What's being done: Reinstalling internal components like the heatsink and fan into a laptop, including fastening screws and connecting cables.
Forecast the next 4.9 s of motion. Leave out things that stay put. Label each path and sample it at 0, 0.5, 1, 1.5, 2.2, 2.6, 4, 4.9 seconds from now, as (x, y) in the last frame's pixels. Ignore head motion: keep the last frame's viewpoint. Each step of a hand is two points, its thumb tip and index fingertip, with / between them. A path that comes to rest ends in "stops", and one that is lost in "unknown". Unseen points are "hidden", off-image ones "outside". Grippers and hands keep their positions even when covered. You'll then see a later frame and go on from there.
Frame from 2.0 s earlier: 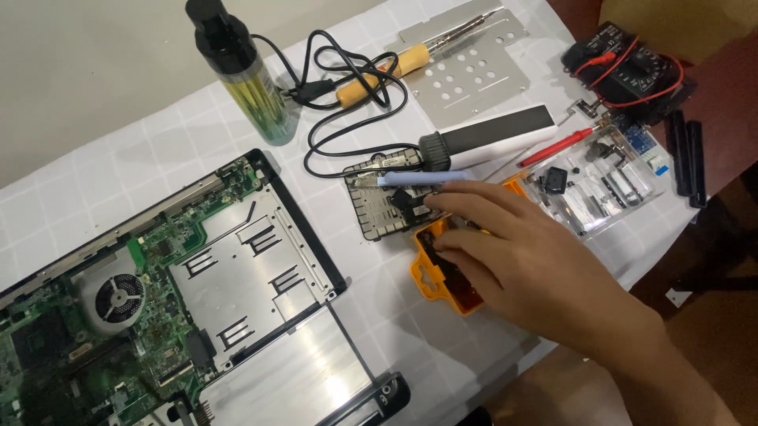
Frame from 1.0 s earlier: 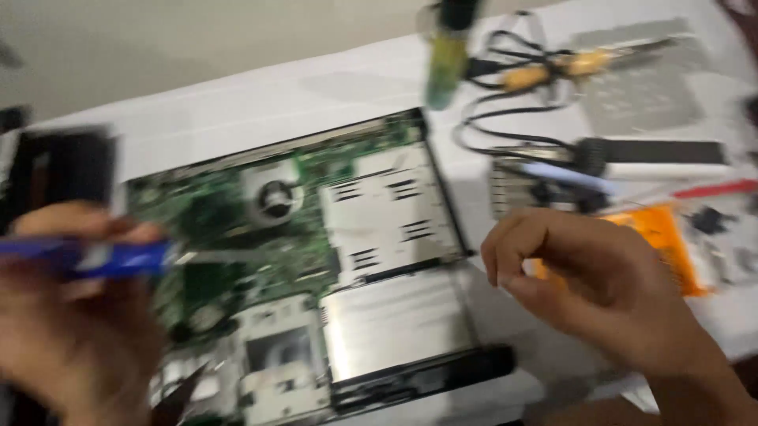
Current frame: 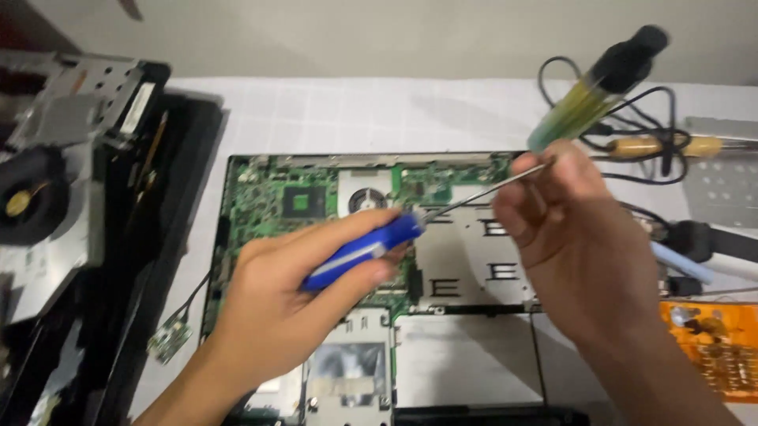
blue and gray screwdriver: (397, 232) (402, 236) (398, 232) (388, 246) (395, 240) (384, 235) (338, 203) (189, 315)
left hand: (385, 273)/(392, 212) (392, 281)/(395, 212) (385, 273)/(393, 212) (367, 267)/(394, 239) (383, 265)/(399, 220) (379, 257)/(386, 220) (309, 221)/(283, 176) (149, 309)/(171, 222)
right hand: (552, 161)/(550, 169) (563, 172)/(551, 169) (550, 178)/(541, 174) (550, 207)/(538, 204) (558, 194)/(538, 208) (521, 207)/(511, 210) (485, 210)/(471, 205) (408, 313)/(377, 295)

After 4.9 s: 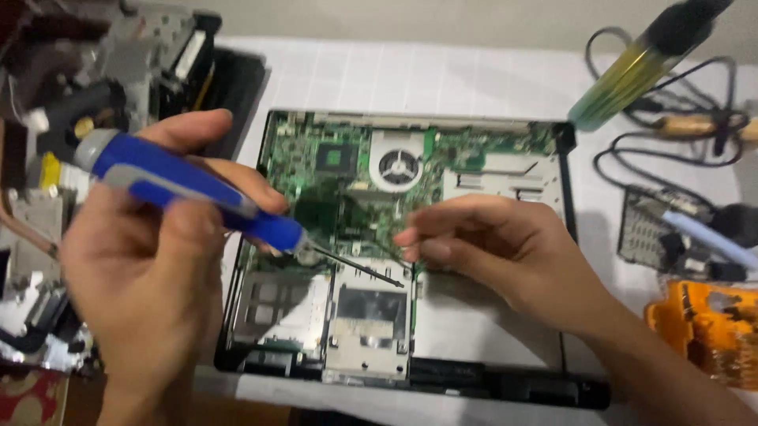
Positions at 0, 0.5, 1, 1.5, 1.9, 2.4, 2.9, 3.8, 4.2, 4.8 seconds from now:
blue and gray screwdriver: (237, 213) (328, 281) (370, 295) (382, 304) (388, 306) (403, 331) (391, 338) (403, 333) (392, 334) (421, 337)
left hand: (207, 193)/(226, 130) (378, 318)/(352, 224) (410, 327)/(395, 237) (421, 347)/(401, 252) (427, 351)/(407, 253) (422, 374)/(436, 300) (395, 313)/(450, 293) (443, 365)/(478, 352) (423, 385)/(456, 366) (424, 395)/(470, 328)
right hand: (434, 249)/(406, 230) (403, 352)/(381, 342) (393, 346)/(388, 353) (389, 358)/(356, 334) (396, 361)/(358, 328) (411, 355)/(393, 343) (396, 356)/(379, 304) (390, 352)/(436, 330) (369, 378)/(398, 334) (412, 374)/(452, 338)

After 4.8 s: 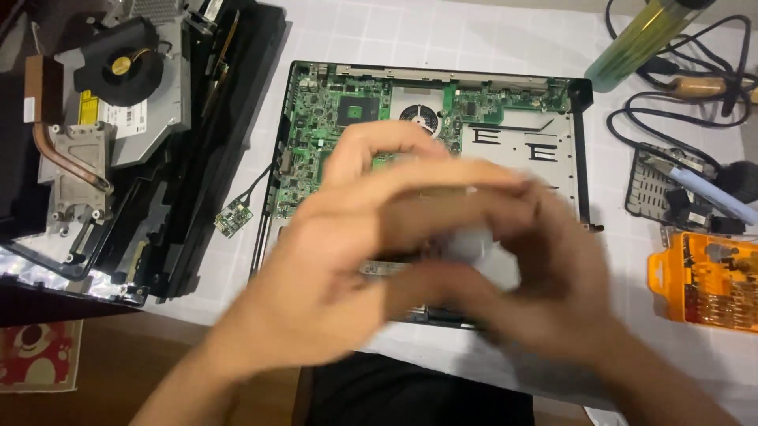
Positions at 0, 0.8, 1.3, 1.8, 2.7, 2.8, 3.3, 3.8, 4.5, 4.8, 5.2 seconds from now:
blue and gray screwdriver: (462, 246) (443, 263) (450, 259) (457, 255) (451, 242) (455, 248) (476, 279) (444, 251) (444, 269) (426, 303) (495, 236)
left hand: (475, 276)/(515, 223) (480, 264)/(515, 260) (466, 278)/(491, 273) (457, 261)/(495, 241) (496, 269)/(514, 256) (495, 277)/(505, 257) (472, 243)/(509, 249) (483, 272)/(487, 263) (419, 252)/(467, 279) (401, 285)/(443, 324) (409, 259)/(460, 191)
right hand: (447, 289)/(485, 256) (417, 288)/(470, 257) (445, 301)/(437, 223) (435, 284)/(452, 248) (431, 281)/(470, 257) (409, 296)/(434, 254) (439, 295)/(419, 247) (459, 280)/(460, 268) (421, 286)/(459, 304) (403, 299)/(422, 299) (479, 227)/(486, 217)

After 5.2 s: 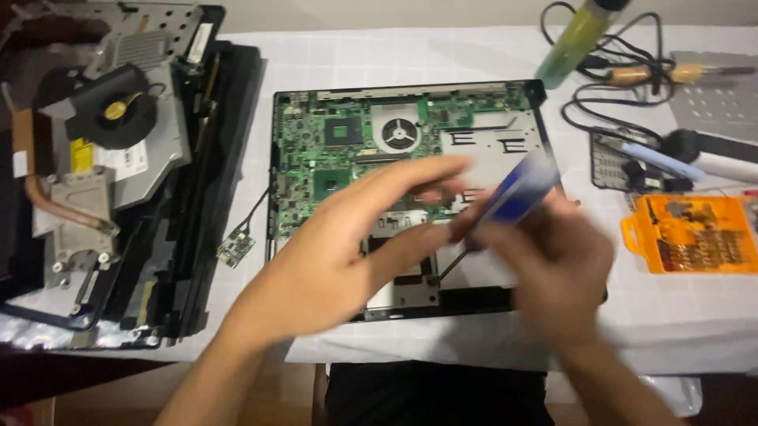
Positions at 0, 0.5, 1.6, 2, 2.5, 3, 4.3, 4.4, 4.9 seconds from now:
blue and gray screwdriver: (497, 215) (497, 135) (523, 125) (519, 129) (516, 128) (526, 124) (491, 134) (494, 132) (514, 132)
small circuit board with black cable: (235, 246) (235, 246) (235, 246) (254, 224) (290, 185) (344, 125) (441, 128) (443, 125) (459, 98)
left hand: (442, 234)/(467, 175) (435, 324)/(419, 200) (416, 250)/(412, 234) (259, 221)/(261, 184) (226, 285)/(249, 210) (345, 147)/(355, 120) (434, 112)/(441, 101) (435, 109)/(443, 100) (433, 94)/(453, 96)
right hand: (482, 210)/(486, 200) (504, 102)/(485, 119) (536, 92)/(505, 107) (531, 91)/(499, 110) (524, 93)/(499, 112) (498, 79)/(486, 147) (455, 133)/(450, 138) (458, 129)/(453, 135) (483, 99)/(464, 106)

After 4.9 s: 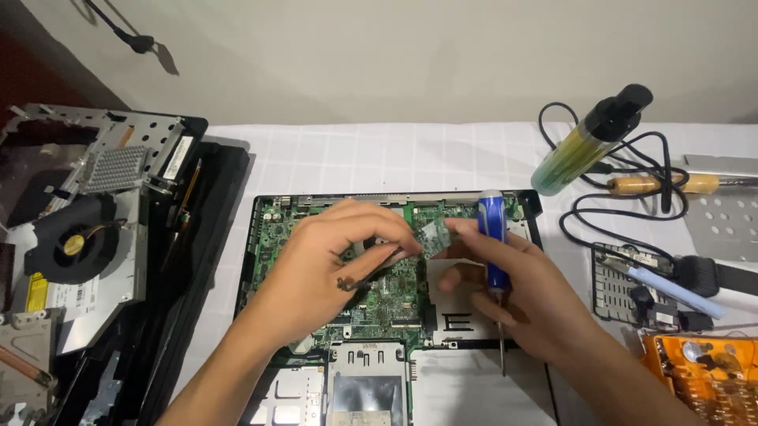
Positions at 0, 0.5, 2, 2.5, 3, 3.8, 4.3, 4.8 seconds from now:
blue and gray screwdriver: (496, 270) (492, 259) (469, 272) (473, 269) (475, 265) (466, 274) (467, 273) (485, 250)
small circuit board with black cable: (434, 235) (427, 237) (416, 266) (418, 266) (418, 258) (418, 261) (412, 282) (401, 286)
left hand: (397, 246)/(419, 251) (396, 236)/(407, 202) (401, 253)/(407, 177) (402, 255)/(412, 184) (401, 254)/(404, 182) (407, 256)/(401, 197) (411, 302)/(418, 265) (405, 316)/(403, 284)
right hand: (462, 231)/(444, 232) (443, 256)/(452, 251) (429, 279)/(426, 277) (430, 278)/(426, 273) (433, 271)/(427, 266) (428, 281)/(422, 279) (426, 277)/(422, 280) (448, 236)/(440, 277)

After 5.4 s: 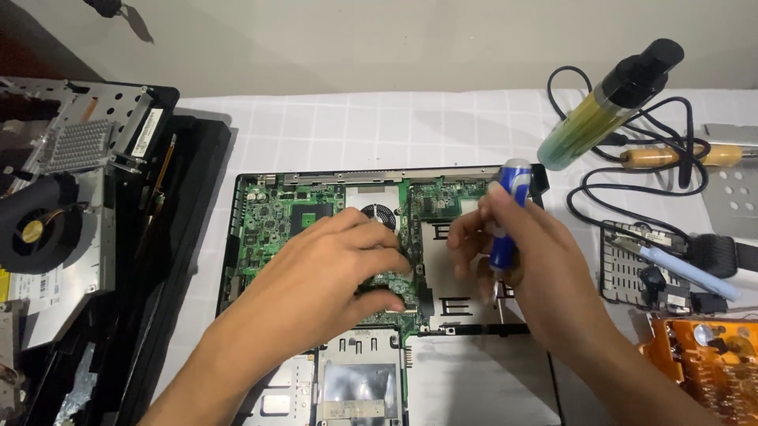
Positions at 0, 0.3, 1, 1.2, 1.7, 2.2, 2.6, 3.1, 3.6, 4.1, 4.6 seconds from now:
blue and gray screwdriver: (503, 243) (500, 231) (511, 229) (512, 226) (482, 208) (487, 218) (447, 257) (430, 266) (479, 229) stops
small circuit board with black cable: (396, 284) (395, 282) (394, 281) (392, 281) (388, 281) (389, 271) (393, 272) (389, 272) (393, 263) (391, 266) (394, 269)
left hand: (403, 313)/(403, 274) (399, 300)/(399, 279) (401, 303)/(401, 280) (401, 301)/(397, 288) (401, 307)/(400, 279) (403, 297)/(403, 263) (401, 295)/(398, 272) (402, 295)/(397, 279) (418, 283)/(423, 257) (401, 285)/(411, 261) (399, 282)/(409, 262)
right hand: (494, 189)/(472, 230) (498, 216)/(487, 206) (510, 213)/(507, 202) (507, 217)/(507, 205) (462, 201)/(475, 191) (458, 230)/(457, 210) (426, 270)/(422, 247) (422, 287)/(421, 268) (464, 241)/(438, 224) (464, 239)/(463, 218) (453, 236)/(456, 217)

